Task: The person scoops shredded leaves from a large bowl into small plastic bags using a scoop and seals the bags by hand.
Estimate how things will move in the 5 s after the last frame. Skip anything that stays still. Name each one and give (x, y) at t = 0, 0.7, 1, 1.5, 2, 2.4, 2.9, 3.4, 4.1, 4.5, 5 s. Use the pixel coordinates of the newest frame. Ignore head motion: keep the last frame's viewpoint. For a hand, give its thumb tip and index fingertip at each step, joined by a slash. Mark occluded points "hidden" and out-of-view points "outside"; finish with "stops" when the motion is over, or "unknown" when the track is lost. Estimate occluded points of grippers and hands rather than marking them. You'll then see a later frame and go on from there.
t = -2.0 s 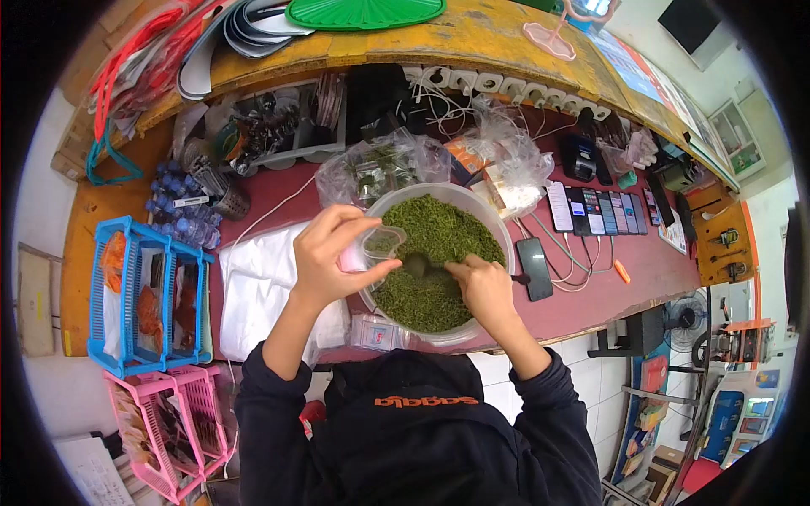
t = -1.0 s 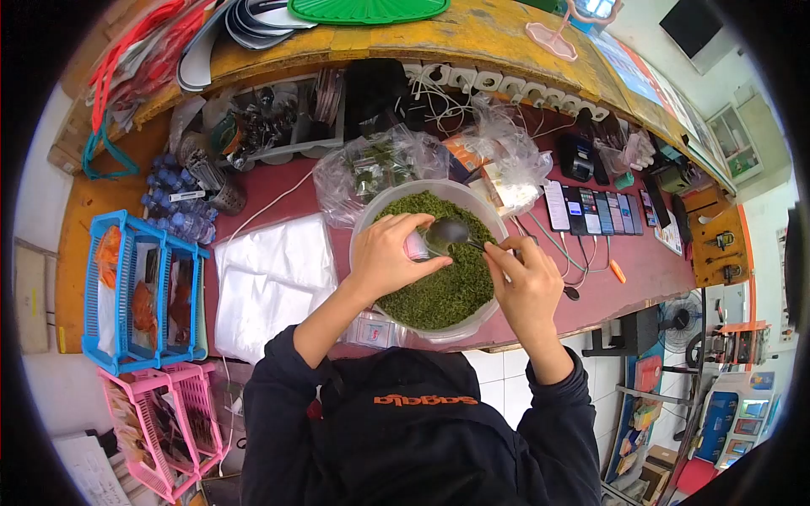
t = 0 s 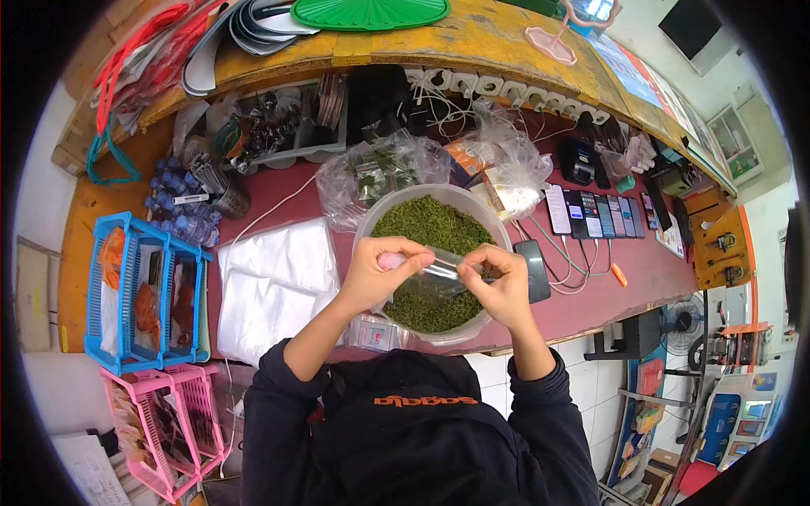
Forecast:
black plastic scoop: (427, 281) (427, 281) (427, 281) (427, 281) (427, 281) (420, 277) (414, 274) (447, 258) (438, 254) (433, 253) (465, 229)
bundle of empty small zip bags: (391, 262) (367, 150) (422, 288) (426, 278) (409, 279) (426, 289) (365, 249) (381, 247) (381, 240) (371, 244) (397, 251)
small clear zip bag: (438, 272) (391, 160) hidden hidden hidden hidden hidden hidden hidden hidden hidden
small clear zip bag: hidden hidden hidden (457, 246) (442, 283) (446, 277) (397, 235) (404, 239) (404, 229) (394, 233) (420, 244)
left hand: (425, 259)/(427, 256) (395, 144)/(382, 125) (458, 253)/(470, 253) (459, 275)/(453, 272) (436, 283)/(421, 274) (451, 290)/(454, 258) (404, 260)/(393, 209) (411, 261)/(397, 221) (415, 251)/(394, 214) (405, 254)/(385, 214) (431, 268)/(412, 227)
right hand: (458, 270)/(462, 269) (473, 256)/(476, 249) (449, 267)/(458, 259) (451, 279)/(465, 284) (465, 292)/(471, 290) (463, 280)/(464, 264) (448, 293)/(439, 285) (482, 279)/(485, 272) (475, 268)/(480, 275) (476, 276)/(477, 268) (509, 265)/(513, 258)

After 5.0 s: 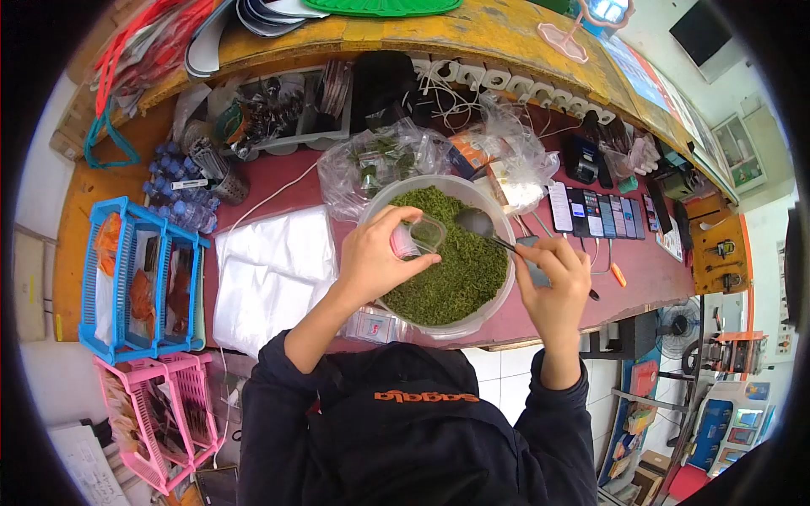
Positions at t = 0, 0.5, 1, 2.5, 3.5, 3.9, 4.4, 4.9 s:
black plastic scoop: (475, 221) (451, 234) (428, 247) (428, 247) (442, 272) (446, 280) (438, 267) (453, 233)
bundle of empty small zip bags: (401, 242) (384, 239) (406, 272) (432, 292) (410, 268) (350, 248) (352, 239) (417, 249)
small clear zip bag: (425, 235) (429, 258) (441, 287) hidden hidden hidden hidden hidden
small clear zip bag: hidden hidden hidden (446, 306) (434, 259) (381, 237) (379, 231) (432, 245)
left hand: (436, 260)/(418, 217) (417, 248)/(421, 240) (439, 264)/(437, 262) (446, 287)/(437, 287) (434, 279)/(433, 239) (394, 263)/(374, 211) (394, 259)/(372, 204) (444, 270)/(428, 226)
right hand: (516, 260)/(521, 253) (453, 254)/(454, 242) (448, 271)/(453, 267) (449, 281)/(459, 288) (463, 262)/(471, 252) (490, 299)/(487, 297) (479, 283)/(480, 277) (505, 262)/(507, 259)

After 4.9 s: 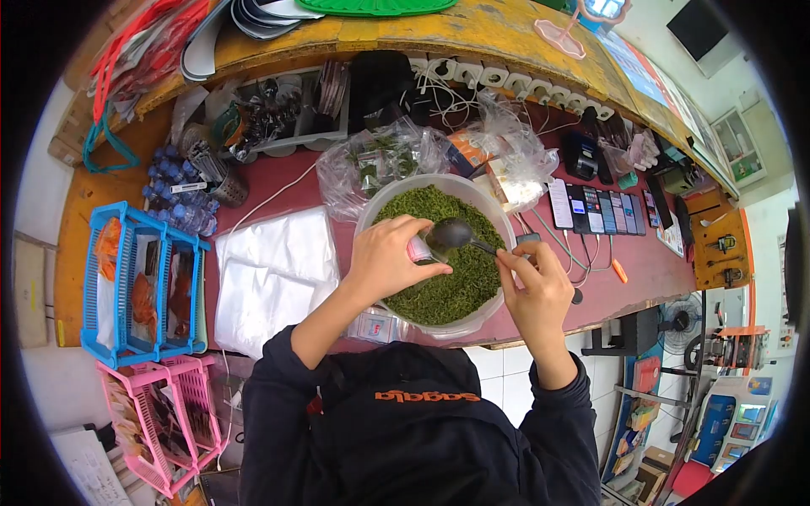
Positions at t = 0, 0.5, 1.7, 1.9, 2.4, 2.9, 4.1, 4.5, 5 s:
black plastic scoop: (452, 233) hidden (466, 233) (466, 233) (466, 233) (466, 233) (454, 288) (469, 252) (484, 223)
bundle of empty small zip bags: (416, 249) (400, 252) (371, 144) (417, 284) (420, 284) (411, 278) (370, 246) (389, 252) (405, 249)
small clear zip bag: (432, 244) (424, 249) (399, 147) hidden hidden hidden hidden hidden hidden
small clear zip bag: hidden hidden hidden hidden (441, 245) (444, 264) (398, 231) (412, 244) (426, 240)
left hand: (444, 270)/(428, 226) (423, 257)/(408, 208) (396, 143)/(380, 118) (460, 247)/(464, 248) (448, 277)/(442, 273) (434, 271)/(418, 268) (411, 258)/(393, 201) (421, 267)/(408, 220) (438, 264)/(417, 221)
right hand: (504, 261)/(507, 258) (439, 258)/(441, 251) (464, 257)/(463, 246) (454, 255)/(458, 251) (446, 276)/(457, 283) (466, 275)/(478, 280) (492, 297)/(491, 297) (505, 280)/(504, 271) (527, 262)/(530, 249)

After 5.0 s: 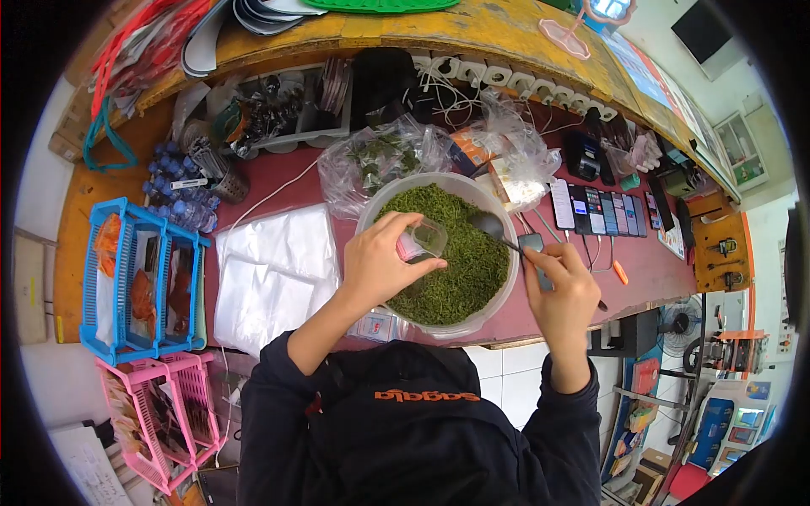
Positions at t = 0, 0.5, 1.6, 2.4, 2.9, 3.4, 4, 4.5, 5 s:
black plastic scoop: (486, 224) hidden (451, 269) (451, 269) (451, 269) (451, 269) (451, 269) (454, 257) (443, 273)
bundle of empty small zip bags: (406, 248) (385, 244) (383, 163) (367, 234) (429, 301) (417, 292) (410, 273) (370, 252) (368, 245)
small clear zip bag: (428, 239) (432, 260) hidden hidden hidden hidden hidden hidden hidden
small clear zip bag: hidden hidden hidden (447, 260) (449, 270) (451, 280) (445, 278) (401, 240) (396, 233)
left hand: (439, 264)/(418, 220) (416, 243)/(419, 243) (407, 160)/(396, 137) (405, 226)/(397, 205) (447, 254)/(465, 251) (454, 287)/(449, 290) (425, 279)/(419, 256) (408, 262)/(406, 217) (406, 259)/(395, 208)
right hand: (529, 263)/(532, 251) (454, 258)/(455, 249) (464, 250)/(472, 255) (492, 260)/(491, 257) (462, 268)/(462, 259) (448, 298)/(463, 301) (472, 290)/(474, 280) (480, 283)/(478, 278) (476, 289)/(474, 279)

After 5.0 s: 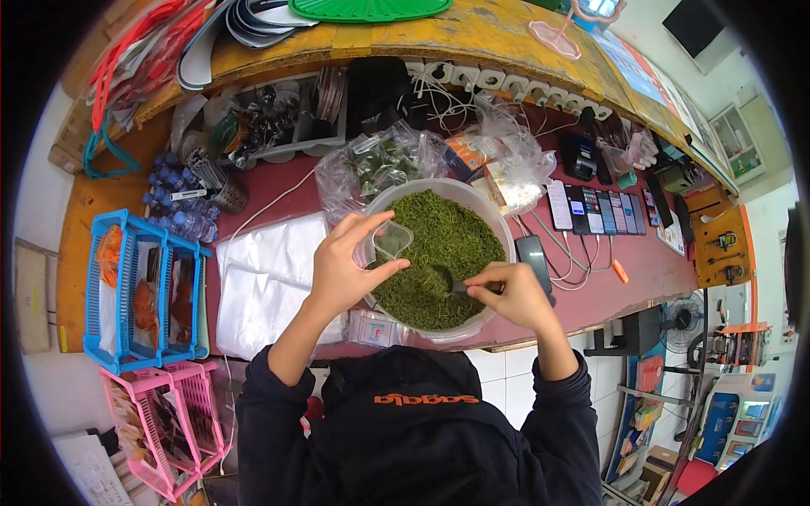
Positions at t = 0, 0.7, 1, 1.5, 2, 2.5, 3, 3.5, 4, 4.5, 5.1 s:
black plastic scoop: (439, 278) (464, 259) (443, 295) (443, 295) (443, 295) (443, 295) (443, 295) (443, 295) (445, 294) (414, 276) (451, 231)
bundle of empty small zip bags: (364, 253) (401, 254) (384, 255) (402, 272) (325, 156) (405, 295) (420, 294) (400, 277) (393, 267) (353, 253) (407, 254)
small clear zip bag: (391, 240) (420, 241) (426, 256) (440, 284) (379, 161) hidden hidden hidden hidden hidden hidden
small clear zip bag: hidden hidden hidden hidden hidden hidden (447, 280) (441, 282) (420, 256) (383, 237) (435, 249)
left hand: (402, 265)/(390, 216) (430, 267)/(413, 221) (413, 257)/(404, 212) (434, 268)/(435, 267) (355, 143)/(350, 138) (441, 253)/(455, 249) (450, 288)/(444, 289) (422, 281)/(418, 259) (426, 276)/(419, 239) (397, 259)/(374, 209) (443, 271)/(428, 226)
right hand: (473, 293)/(470, 283) (495, 274)/(498, 265) (448, 270)/(442, 260) (448, 271)/(452, 270) (498, 250)/(493, 264) (447, 262)/(447, 258) (449, 290)/(459, 299) (467, 290)/(474, 284) (483, 296)/(479, 288) (447, 293)/(444, 289) (499, 260)/(498, 251)

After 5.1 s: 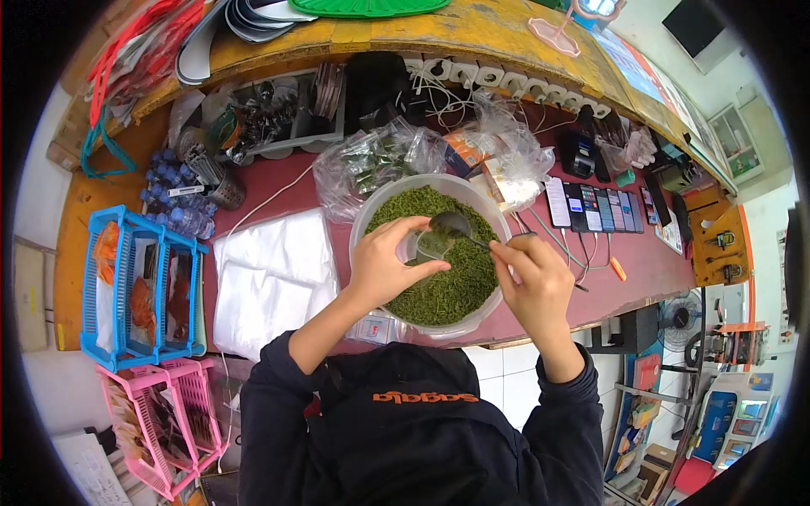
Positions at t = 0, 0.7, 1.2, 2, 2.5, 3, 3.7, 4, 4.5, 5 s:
black plastic scoop: (449, 225) (412, 263) (448, 234) (434, 266) (434, 266) (434, 266) (434, 266) (434, 266) (434, 266) (421, 272)
bundle of empty small zip bags: (405, 249) (360, 229) (399, 248) (380, 249) (371, 273) (392, 257) (415, 290) (416, 301) (421, 283) (345, 240)
small clear zip bag: (433, 244) (387, 218) (423, 245) (433, 255) (429, 277) (392, 151) hidden hidden hidden hidden
small clear zip bag: hidden hidden hidden hidden hidden hidden (448, 292) (443, 278) (445, 275) (378, 226)
left hand: (441, 266)/(426, 220) (399, 239)/(373, 193) (435, 268)/(422, 219) (417, 243)/(419, 241) (411, 263)/(411, 261) (434, 205)/(442, 195) (444, 280)/(441, 284) (434, 290)/(424, 285) (447, 285)/(445, 255) (390, 247)/(369, 200)
right hand: (498, 254)/(497, 245) (452, 278)/(452, 270) (501, 259)/(498, 252) (457, 258)/(458, 257) (457, 286)/(463, 288) (444, 251)/(453, 231) (446, 288)/(452, 294) (454, 271)/(467, 281) (461, 295)/(456, 275) (458, 277)/(452, 271)

